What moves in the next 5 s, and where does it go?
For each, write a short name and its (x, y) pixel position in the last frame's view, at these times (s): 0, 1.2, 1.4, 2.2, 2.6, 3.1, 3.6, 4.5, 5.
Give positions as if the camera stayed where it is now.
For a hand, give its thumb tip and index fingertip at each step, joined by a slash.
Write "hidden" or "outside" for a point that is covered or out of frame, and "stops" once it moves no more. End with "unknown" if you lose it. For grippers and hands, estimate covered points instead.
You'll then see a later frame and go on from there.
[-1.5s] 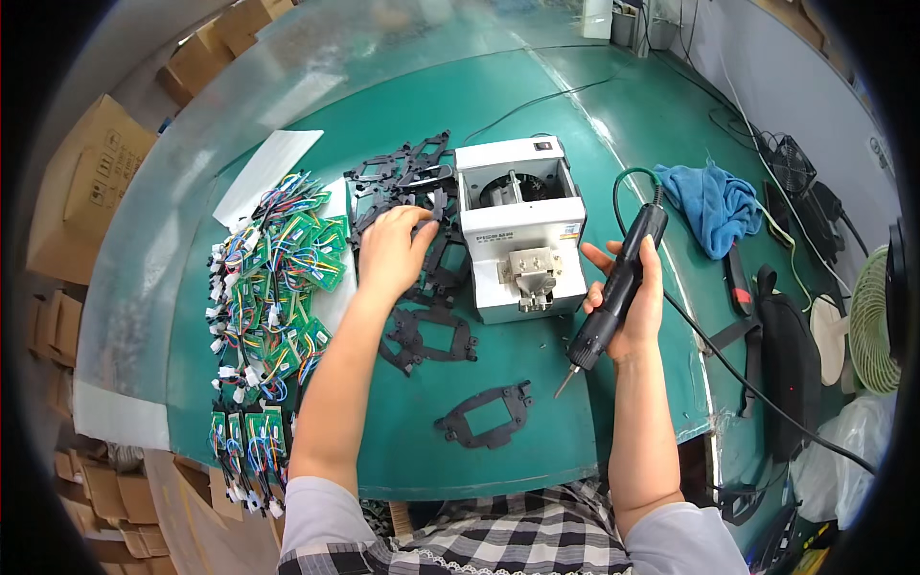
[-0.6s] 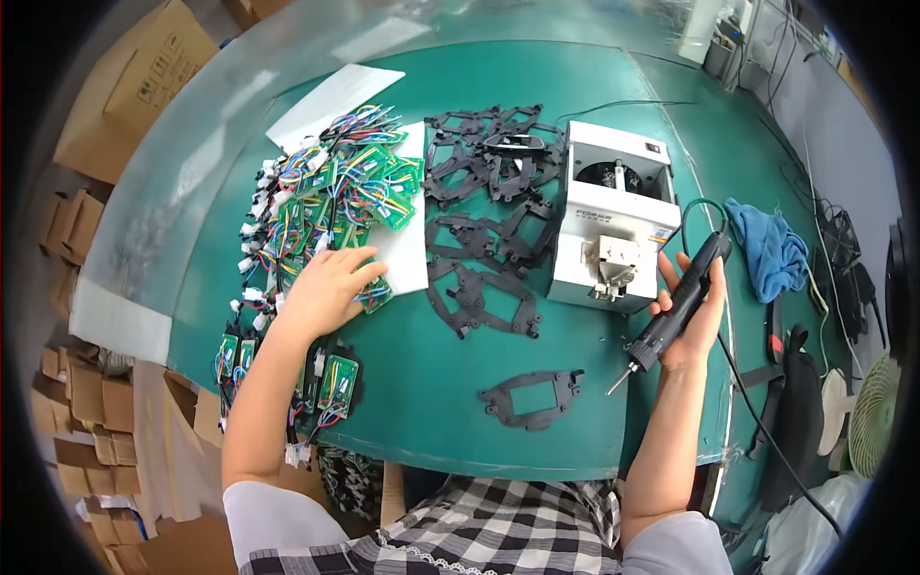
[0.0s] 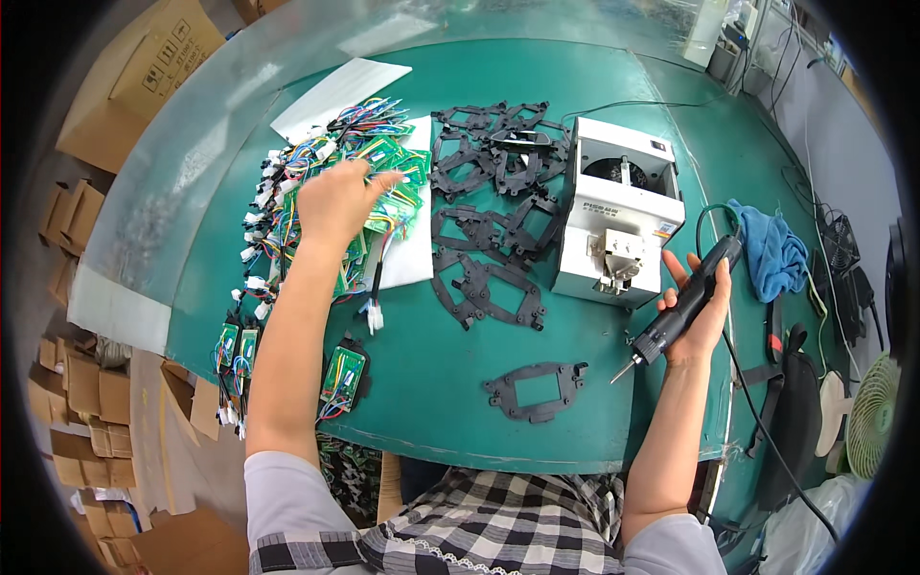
black electric screwdriver: (687, 302) (708, 303) (750, 278) (692, 264) (674, 291) (641, 286) (672, 278) (659, 314) (643, 340)
green circuit board with wires: hidden (535, 378) (535, 378) (506, 342) (538, 369) (536, 369) (535, 370) (540, 357) (540, 358)
black plastic bracket: (536, 391) (536, 391) (536, 391) (536, 391) (536, 366) (534, 366) (533, 368) (534, 359) (534, 360)
left hand: (396, 185)/(362, 172) (531, 409)/(533, 357) (528, 401)/(530, 360) (504, 370)/(489, 327) (532, 398)/(528, 352) (532, 396)/(528, 350) (526, 405)/(527, 354) (517, 383)/(504, 345) (517, 384)/(504, 346)
right hand: (729, 259)/(690, 258) (760, 273)/(725, 256) (807, 277)/(768, 219) (713, 243)/(689, 206) (683, 280)/(675, 234) (620, 294)/(628, 243) (679, 273)/(673, 222) (658, 327)/(655, 263) (612, 388)/(625, 301)

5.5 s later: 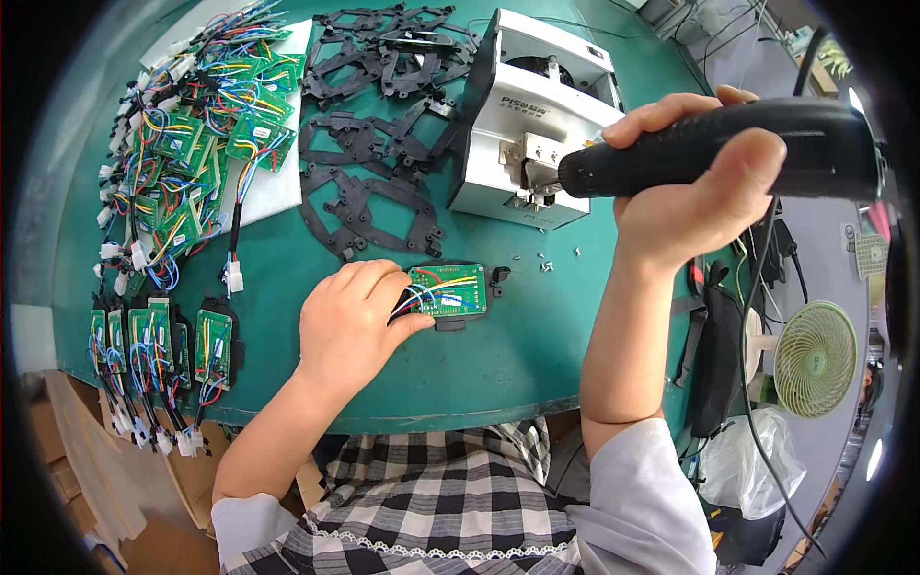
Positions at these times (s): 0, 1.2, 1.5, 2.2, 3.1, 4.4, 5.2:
black electric screwdriver: (712, 151) (477, 161) (683, 165) (596, 212) (529, 244) (618, 232) (630, 234)
green circuit board with wires: (447, 290) (438, 296) (444, 292) (445, 295) (435, 300) (184, 329) (184, 329)
black plastic bracket: (450, 293) (445, 299) (446, 297) (449, 299) (442, 303) (194, 328) (194, 328)
black plastic bracket: hidden hidden hidden hidden hidden (384, 82) (431, 317)
left hand: (423, 324)/(404, 287) (423, 317)/(414, 292) (418, 311)/(406, 293) (415, 298)/(407, 287) (413, 300)/(410, 275) (371, 89)/(359, 83) (273, 152)/(245, 159)
right hand: (777, 156)/(711, 82) (410, 236)/(424, 150) (774, 172)/(692, 96) (644, 230)/(578, 139) (590, 270)/(509, 170) (698, 204)/(632, 168) (705, 211)/(647, 178)

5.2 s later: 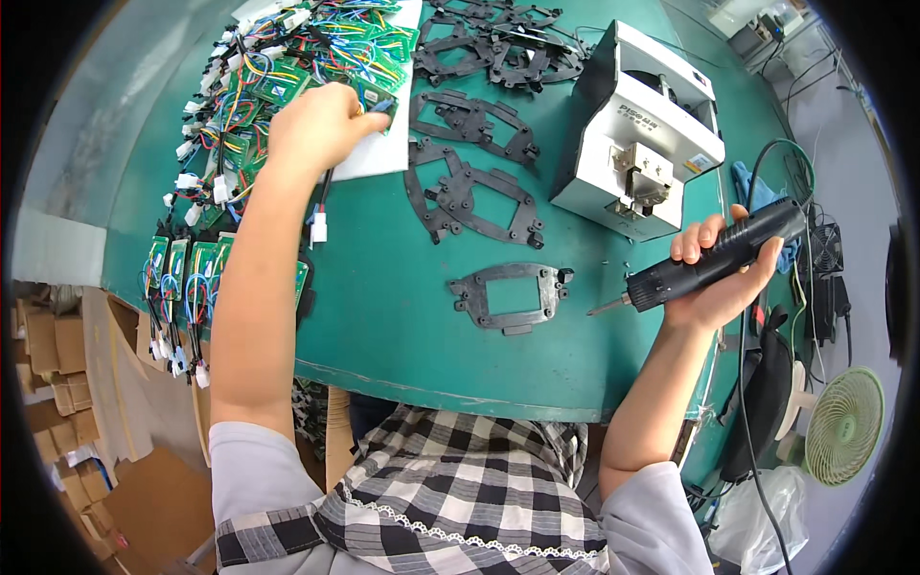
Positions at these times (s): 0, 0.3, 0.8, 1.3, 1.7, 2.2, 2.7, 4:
black electric screwdriver: (712, 257) (715, 259) (726, 258) (780, 186) (747, 229) (707, 242) (690, 244) (700, 256)
green circuit board with wires: (367, 103) (505, 248) (516, 270) (522, 268) (505, 290) (519, 303) (520, 303) (523, 285)
left hand: (380, 116)/(349, 117) (459, 246)/(484, 231) (509, 315)/(492, 256) (491, 302)/(496, 251) (470, 318)/(481, 271) (491, 328)/(506, 285) (491, 329)/(509, 283) (495, 317)/(491, 260)
right hand: (780, 247)/(734, 205) (783, 250)/(738, 208) (796, 258)/(748, 207) (828, 183)/(785, 122) (810, 237)/(749, 165) (730, 261)/(693, 182) (674, 292)/(645, 185) (713, 292)/(679, 195)

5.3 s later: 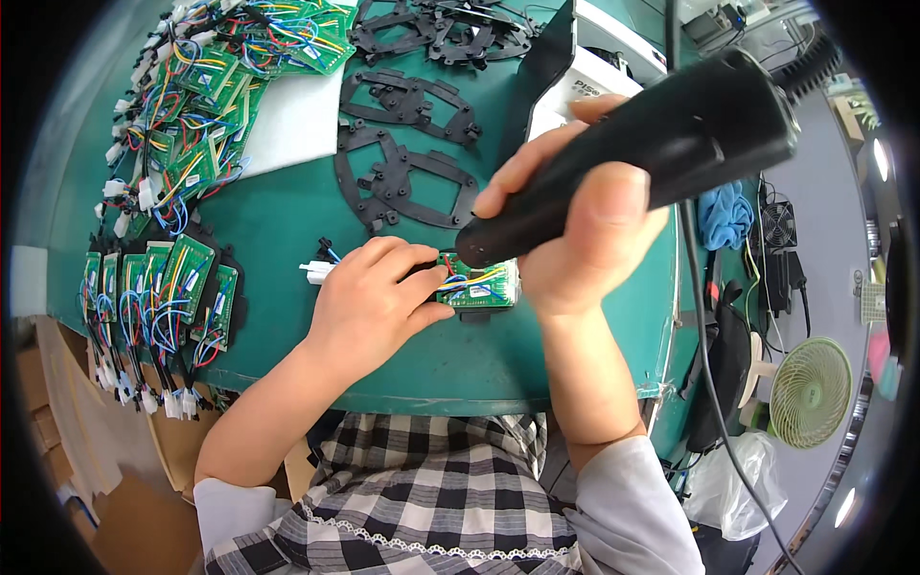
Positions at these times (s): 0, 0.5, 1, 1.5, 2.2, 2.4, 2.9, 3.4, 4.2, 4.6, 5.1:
black electric screwdriver: (625, 161) (590, 146) (553, 132) (765, 164) (603, 228) (586, 227) (626, 253) (676, 249) (662, 245) (676, 250) (678, 246)
green circuit board with wires: (476, 282) (474, 281) (462, 289) (473, 281) (455, 280) (454, 278) (473, 280) (210, 219) (183, 279) stops
black plastic bracket: (476, 286) (474, 285) (468, 295) (476, 286) (466, 288) (465, 287) (474, 286) (218, 222) (196, 280) stops
black plastic bracket: hidden hidden hidden hidden hidden hidden hidden hidden (445, 35) (451, 32) (455, 271)
left hand: (439, 312)/(439, 275) (441, 311)/(442, 273) (446, 310)/(441, 274) (445, 292)/(432, 271) (437, 276)/(434, 260) (435, 273)/(435, 258) (442, 286)/(448, 249) (178, 273)/(159, 260) (431, 28)/(413, 10) (451, 7)/(440, 9) (300, 33)/(346, 1)
right hand: (633, 184)/(581, 102) (527, 183)/(531, 101) (461, 214)/(478, 110) (830, 165)/(771, 94) (608, 296)/(555, 148) (552, 324)/(528, 158) (723, 287)/(642, 150) (767, 245)/(707, 174) (740, 244)/(681, 186) (748, 252)/(698, 193) (749, 245)/(696, 187)

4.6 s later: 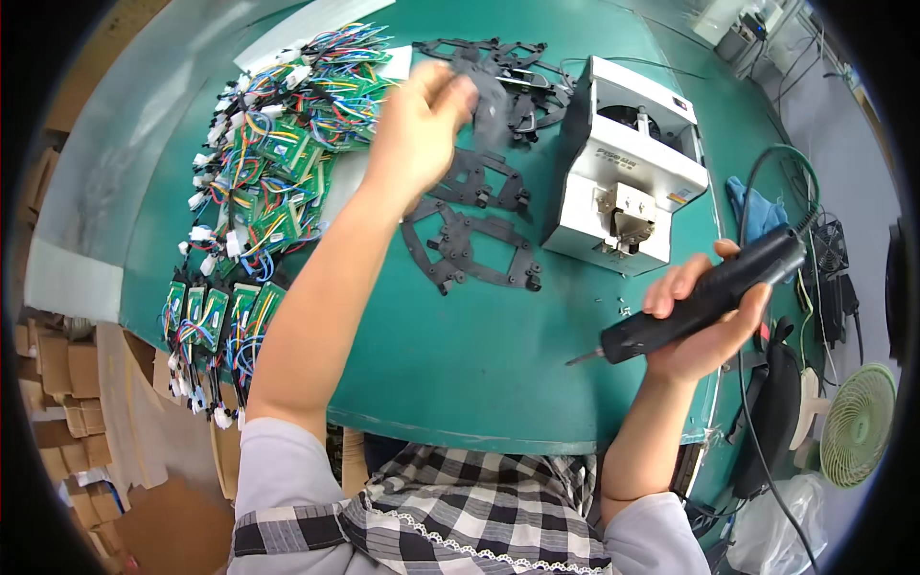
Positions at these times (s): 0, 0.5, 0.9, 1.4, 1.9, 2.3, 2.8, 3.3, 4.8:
black electric screwdriver: (701, 298) (703, 293) (701, 294) (709, 293) (759, 217) (735, 230) (678, 247) (647, 231) (672, 283)
green circuit board with wires: hidden hidden (355, 66) (503, 312) (476, 315) (478, 308) (504, 324) (506, 324) (512, 324)
black plastic bracket: (486, 106) (507, 325) (507, 325) (507, 325) (507, 325) (507, 325) (508, 326) stops
left hand: (480, 86)/(472, 85) (355, 114)/(391, 82) (374, 118)/(341, 54) (475, 340)/(478, 290) (459, 349)/(444, 301) (463, 343)/(447, 299) (492, 354)/(484, 311) stops
right hand: (772, 291)/(721, 237) (772, 284)/(718, 232) (772, 284)/(720, 234) (779, 287)/(731, 237) (792, 201)/(773, 155) (784, 209)/(734, 171) (689, 250)/(661, 186) (617, 233)/(620, 186) (670, 299)/(653, 220)

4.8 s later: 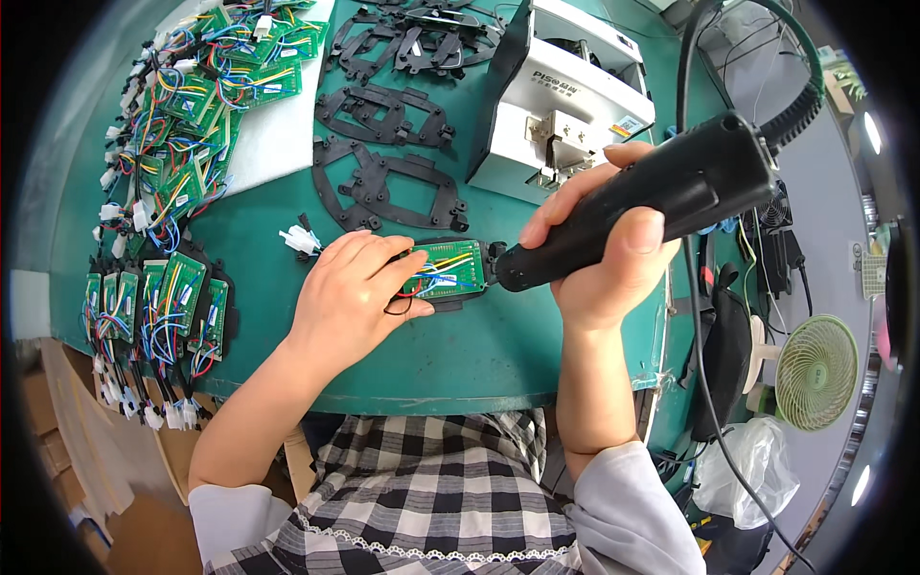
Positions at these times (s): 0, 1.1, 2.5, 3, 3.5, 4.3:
black electric screwdriver: (635, 204) (682, 194) (715, 124) (533, 117) (523, 118) (533, 136)
green circuit board with wires: (443, 270) (444, 272) (456, 285) stops
black plastic bracket: (446, 275) (447, 277) (457, 288) stops
left hand: (419, 311)/(417, 259) (409, 301)/(418, 260) (422, 308)/(419, 276) stops
right hand: (642, 215)/(605, 142) (746, 202)/(683, 126) (761, 114)/(706, 61) (467, 133)/(485, 80) (449, 147)/(465, 92) (468, 194)/(468, 119)

